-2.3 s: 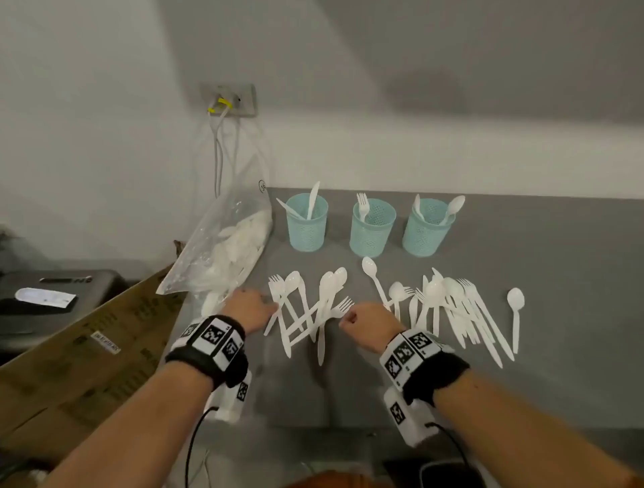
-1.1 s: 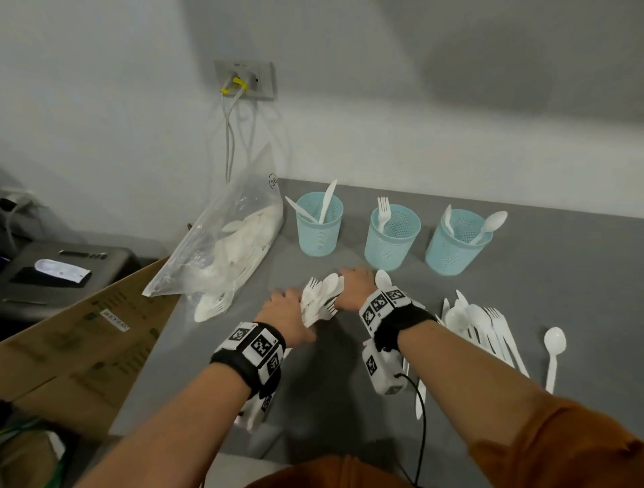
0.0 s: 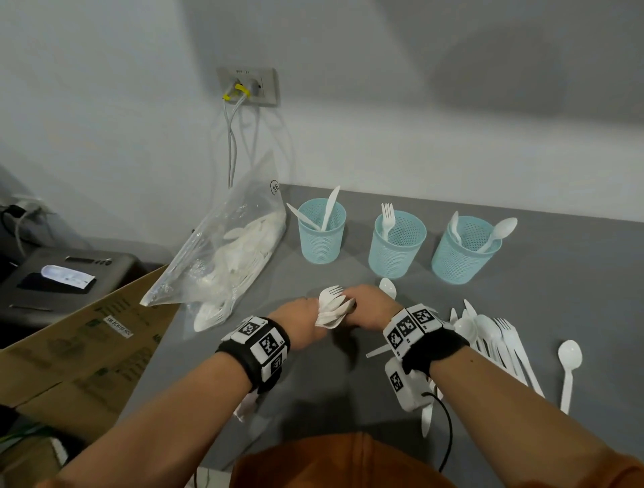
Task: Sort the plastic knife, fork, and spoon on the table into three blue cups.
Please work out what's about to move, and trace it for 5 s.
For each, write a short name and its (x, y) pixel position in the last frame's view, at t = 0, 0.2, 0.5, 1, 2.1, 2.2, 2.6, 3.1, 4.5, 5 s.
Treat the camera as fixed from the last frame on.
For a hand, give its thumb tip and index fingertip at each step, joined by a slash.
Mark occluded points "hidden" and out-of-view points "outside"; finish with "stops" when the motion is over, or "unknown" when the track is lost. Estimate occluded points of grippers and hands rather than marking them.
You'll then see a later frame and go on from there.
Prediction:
bunch of white plastic cutlery: (332, 307) (322, 290) (319, 272) (316, 264) (319, 218) (313, 215) (288, 213) (284, 205) (302, 207) (334, 205)
white plastic knives: hidden hidden hidden (367, 247) (346, 225) (339, 226) (354, 192) (333, 208) stops
white plastic forks: hidden hidden hidden hidden hidden hidden hidden hidden (361, 182) (371, 199)
left hand: (329, 322)/(323, 314) (329, 306)/(327, 299) (340, 263)/(342, 277) (335, 255)/(348, 266) (335, 213)/(347, 217) (330, 209)/(345, 213) (300, 207)/(310, 217) (296, 205)/(291, 207) (313, 204)/(320, 205) (348, 206)/(348, 216)
right hand: (346, 317)/(340, 310) (340, 282)/(341, 270) (340, 249)/(343, 246) (384, 216)/(376, 229) (361, 181)/(353, 199) (341, 194)/(342, 220) (369, 149)/(357, 168) (331, 180)/(337, 181) (368, 154)/(368, 158) (354, 190)/(367, 212)

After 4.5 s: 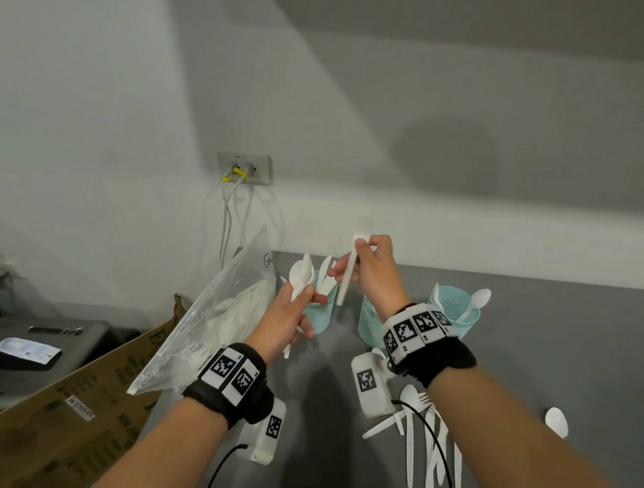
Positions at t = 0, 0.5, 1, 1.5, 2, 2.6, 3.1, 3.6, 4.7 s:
bunch of white plastic cutlery: (299, 287) (330, 286) (343, 281) (344, 276) (359, 278) (413, 295) (481, 271) (460, 303) (445, 307)
white plastic forks: (352, 262) (363, 278) (398, 280) (424, 251) (403, 297) (391, 297) (380, 298) stops
left hand: (310, 283)/(316, 284) (343, 287)/(342, 295) (352, 280)/(357, 288) (344, 290)/(352, 293) (351, 288)/(354, 296) (403, 308)/(407, 309) (394, 343)/(393, 347) (398, 390)/(374, 391) (397, 435)/(390, 417)
right hand: (359, 239)/(359, 242) (348, 273)/(361, 293) (401, 260)/(405, 273) (427, 232)/(406, 228) (405, 287)/(399, 280) (401, 290)/(402, 307) (468, 262)/(466, 267) (455, 307)/(456, 297) (471, 442)/(466, 441)

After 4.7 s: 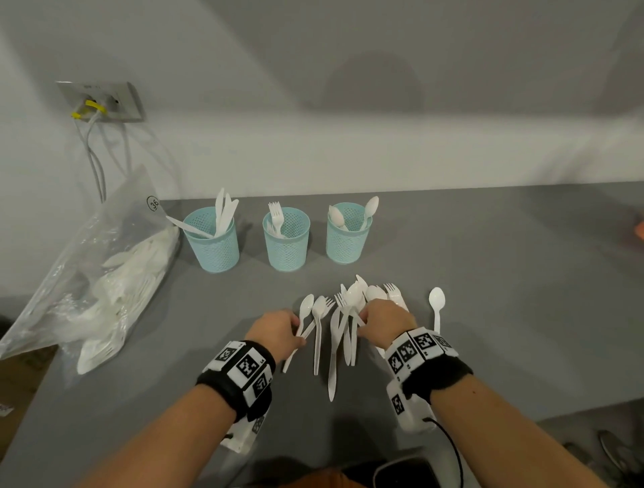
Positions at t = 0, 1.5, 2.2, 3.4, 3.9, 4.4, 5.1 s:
bunch of white plastic cutlery: (330, 330) (317, 301) (267, 258) (177, 221) (164, 203) (172, 206) (191, 208)
white plastic knives: hidden hidden hidden (222, 213) (224, 204) (223, 185) hidden
left hand: (304, 338)/(299, 326) (302, 324)/(297, 305) (280, 259)/(290, 263) (185, 217)/(205, 227) (168, 200)/(179, 206) (174, 204)/(182, 204) (191, 201)/(201, 212)
right hand: (366, 327)/(364, 328) (324, 303)/(325, 294) (280, 244)/(286, 258) (224, 165)/(228, 184) (211, 180)/(222, 185) (202, 139)/(193, 144) (197, 180)/(196, 178)

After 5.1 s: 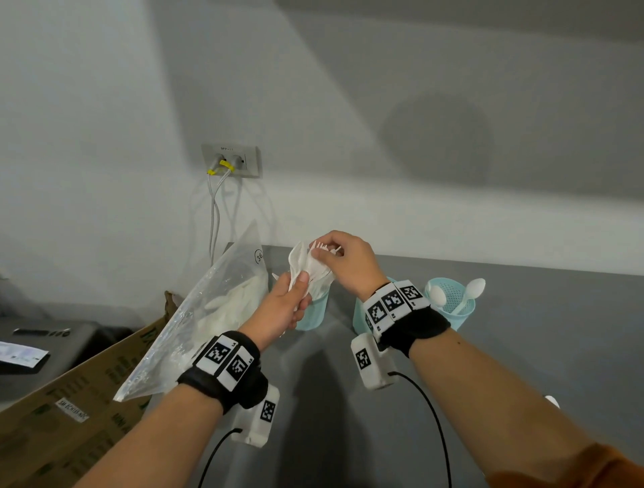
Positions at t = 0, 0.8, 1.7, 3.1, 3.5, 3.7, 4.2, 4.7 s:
bunch of white plastic cutlery: (302, 274) (317, 273) (331, 264) (396, 271) (474, 272) (495, 273) (464, 301) (455, 300)
bunch of white plastic cutlery: (510, 440) (510, 440) (510, 440) (510, 440) (510, 440) (510, 440) (510, 440) (529, 438)
white plastic forks: hidden (334, 261) (406, 253) hidden (383, 287) stops
white plastic spoon: (609, 457) (609, 457) (609, 457) (609, 457) (609, 457) (609, 457) (609, 457) (594, 457)
left hand: (308, 271)/(311, 279) (321, 277)/(315, 276) (328, 266)/(339, 290) (380, 281)/(399, 301) (442, 305)/(440, 309) (446, 318)/(438, 299) (455, 312)/(441, 300) (497, 425)/(466, 401)
right hand: (314, 249)/(313, 246) (313, 248)/(332, 269) (417, 236)/(429, 248) (392, 273)/(388, 286) (459, 268)/(461, 273) (479, 269)/(482, 276) (457, 307)/(469, 292) (535, 404)/(528, 390)

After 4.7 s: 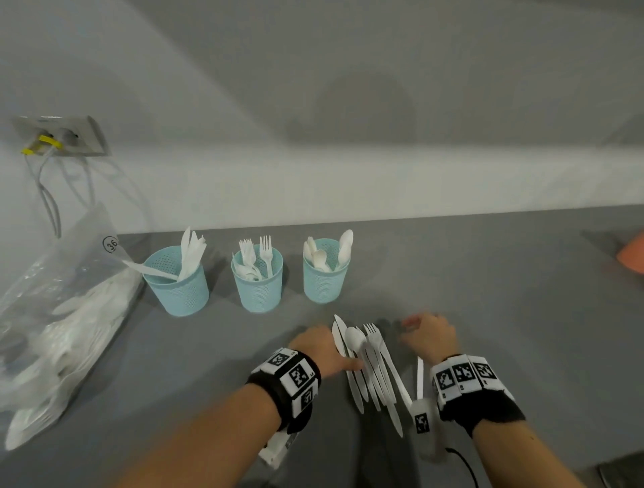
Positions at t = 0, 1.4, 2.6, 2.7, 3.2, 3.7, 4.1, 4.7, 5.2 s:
bunch of white plastic cutlery: (370, 367) (340, 339) (274, 294) (265, 289) (210, 281) (124, 274) (111, 266) (125, 255) (138, 252)
white plastic knives: hidden hidden hidden hidden (228, 276) (205, 215) (169, 255) (162, 253) (154, 251)
left hand: (365, 364)/(344, 348) (320, 363)/(319, 328) (281, 304)/(283, 317) (268, 295)/(277, 308) (211, 272)/(240, 293) (130, 264)/(156, 281) (127, 263)/(118, 275) (141, 262)/(154, 255) (151, 252)/(156, 245)
right hand: (403, 336)/(400, 326) (344, 347)/(351, 328) (291, 274)/(296, 266) (293, 260)/(293, 251) (223, 256)/(228, 269) (198, 179)/(205, 187) (171, 231)/(174, 229) (116, 246)/(125, 259) (200, 203)/(185, 208)

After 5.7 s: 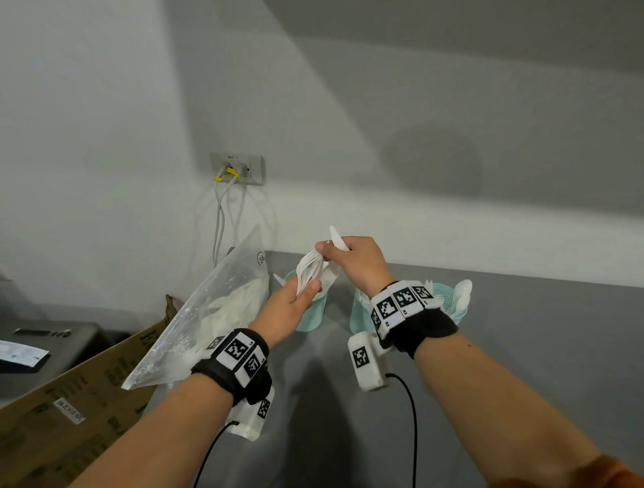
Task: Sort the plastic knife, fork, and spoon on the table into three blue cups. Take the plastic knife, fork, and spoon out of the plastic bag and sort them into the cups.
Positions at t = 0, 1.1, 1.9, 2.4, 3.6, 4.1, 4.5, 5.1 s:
bunch of white plastic cutlery: (307, 274) (273, 257) (295, 258) (349, 261) (438, 270) (484, 280) (459, 296) (449, 298)
white plastic knife: (337, 247) (320, 275) hidden hidden hidden hidden hidden hidden
left hand: (316, 278)/(319, 278) (276, 262)/(288, 269) (299, 275)/(305, 258) (350, 272)/(358, 277) (425, 291)/(424, 295) (444, 320)/(434, 306) (448, 314)/(434, 304) (324, 291)/(327, 288)
right hand: (317, 242)/(320, 255) (327, 229)/(313, 228) (286, 253)/(297, 260) (362, 254)/(361, 264) (424, 269)/(418, 281) (475, 274)/(470, 285) (453, 307)/(455, 302) (364, 304)/(356, 301)

